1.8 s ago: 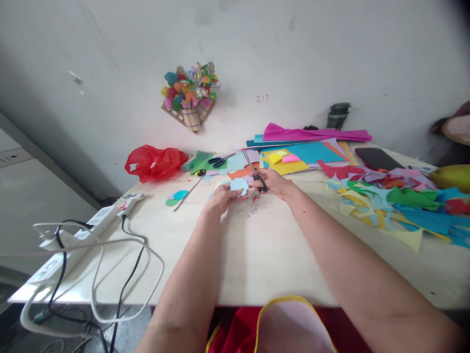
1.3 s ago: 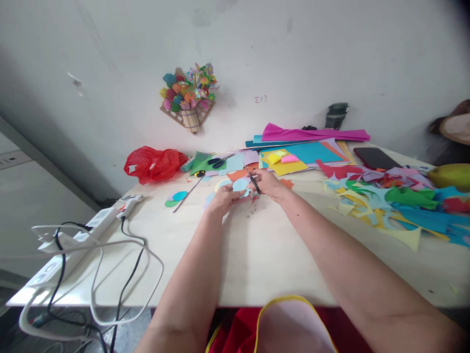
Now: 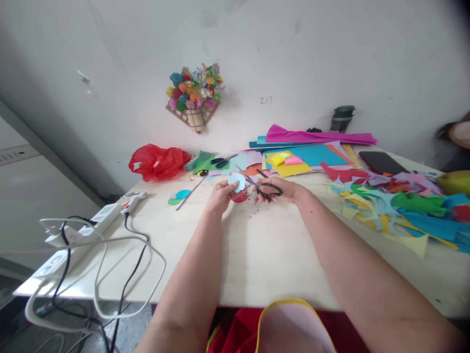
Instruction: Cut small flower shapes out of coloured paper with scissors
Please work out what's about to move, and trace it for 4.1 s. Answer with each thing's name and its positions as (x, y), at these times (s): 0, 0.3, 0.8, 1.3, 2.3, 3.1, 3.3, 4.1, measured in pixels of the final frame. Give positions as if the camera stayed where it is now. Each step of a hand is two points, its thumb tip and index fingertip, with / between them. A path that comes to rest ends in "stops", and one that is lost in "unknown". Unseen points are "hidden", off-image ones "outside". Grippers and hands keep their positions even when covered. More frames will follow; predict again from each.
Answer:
right hand: (253, 191)/(257, 193) (252, 193)/(258, 195) (252, 194)/(258, 195) (251, 192)/(258, 196) (246, 188)/(254, 193) (245, 190)/(254, 192) (243, 189)/(252, 192) (241, 191)/(250, 191)

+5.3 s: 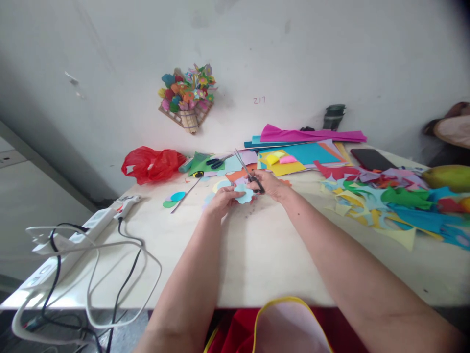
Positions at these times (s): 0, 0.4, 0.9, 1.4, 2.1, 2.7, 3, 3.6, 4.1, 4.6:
black-handled scissors: (250, 176) (250, 177) (252, 177) (253, 185) (251, 188) stops
light blue paper flower: (244, 193) (242, 189) (236, 185) (232, 183) stops
left hand: (247, 193)/(242, 193) (245, 191)/(241, 190) (240, 186)/(236, 186) (236, 183)/(232, 182) stops
right hand: (245, 187)/(247, 179) (247, 188)/(247, 178) (246, 187)/(248, 179) (243, 189)/(252, 192) (242, 192)/(251, 197) stops

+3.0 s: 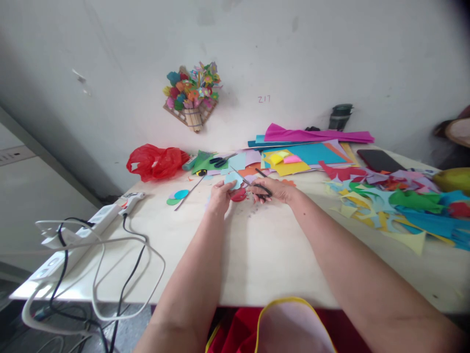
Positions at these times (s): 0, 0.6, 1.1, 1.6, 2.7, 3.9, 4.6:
light blue paper flower: (234, 179) (233, 180) (233, 180) (233, 181) (238, 185) (240, 188) (240, 188)
right hand: (244, 193)/(254, 196) (244, 191)/(254, 195) (245, 191)/(253, 195) (245, 194)/(253, 195) (246, 195)/(254, 196) (254, 197)/(253, 195) (254, 198)/(252, 195)

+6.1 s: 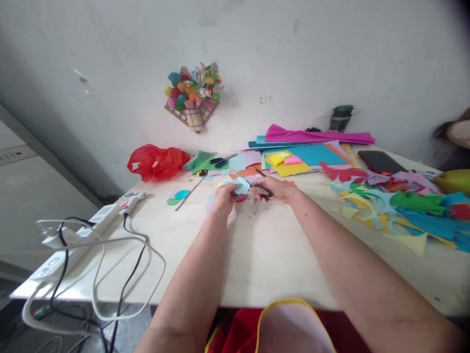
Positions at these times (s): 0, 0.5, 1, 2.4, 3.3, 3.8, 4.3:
black-handled scissors: (256, 188) (255, 187) (255, 188) (256, 177) (258, 178) (254, 185) (252, 185)
light blue paper flower: (242, 185) (241, 185) (240, 187) (245, 187) (239, 180) (232, 174) (231, 175)
left hand: (240, 184)/(238, 182) (240, 185)/(237, 183) (239, 186)/(235, 185) (246, 191)/(245, 189) (241, 182)/(231, 188) (235, 178)/(226, 185) (234, 179)/(226, 185)
right hand: (247, 194)/(255, 195) (246, 195)/(254, 194) (246, 197)/(252, 195) (252, 187)/(251, 179) (249, 185)/(252, 181) (243, 187)/(252, 193) (242, 187)/(252, 194)

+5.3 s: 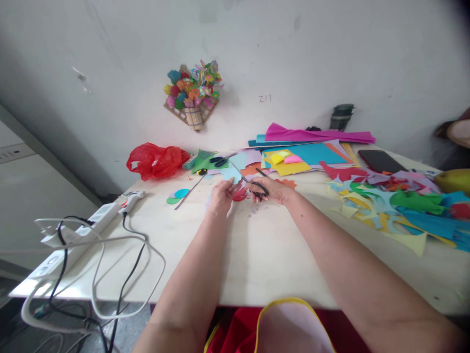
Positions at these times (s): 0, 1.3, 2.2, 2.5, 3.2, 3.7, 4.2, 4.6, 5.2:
light blue paper flower: (231, 176) (232, 176) (238, 179) (238, 181) stops
left hand: (234, 178)/(227, 184) (234, 180)/(230, 177) (241, 183)/(237, 182) (241, 185)/(238, 182) (241, 184)/(238, 182) (241, 184)/(236, 181) stops

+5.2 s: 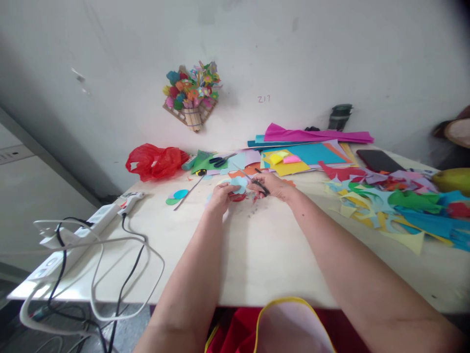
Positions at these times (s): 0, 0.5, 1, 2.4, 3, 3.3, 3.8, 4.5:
black-handled scissors: (256, 182) (258, 178) (259, 189) (259, 199) stops
light blue paper flower: (239, 184) (242, 186) (243, 186) (246, 184) (246, 185) (246, 185) stops
light blue paper flower: hidden hidden hidden hidden (232, 179) (221, 179) (212, 198) (211, 199)
left hand: (241, 186)/(235, 185) (245, 188)/(240, 188) (245, 189)/(241, 190) (237, 175)/(240, 187) (235, 176)/(229, 183) (222, 174)/(217, 182) (208, 196)/(206, 192) unknown
right hand: (243, 192)/(250, 188) (246, 187)/(250, 183) (257, 192)/(258, 186) (239, 181)/(254, 186) (245, 185)/(250, 186) (250, 187)/(250, 186) (251, 187)/(250, 184) (247, 182)/(252, 180)

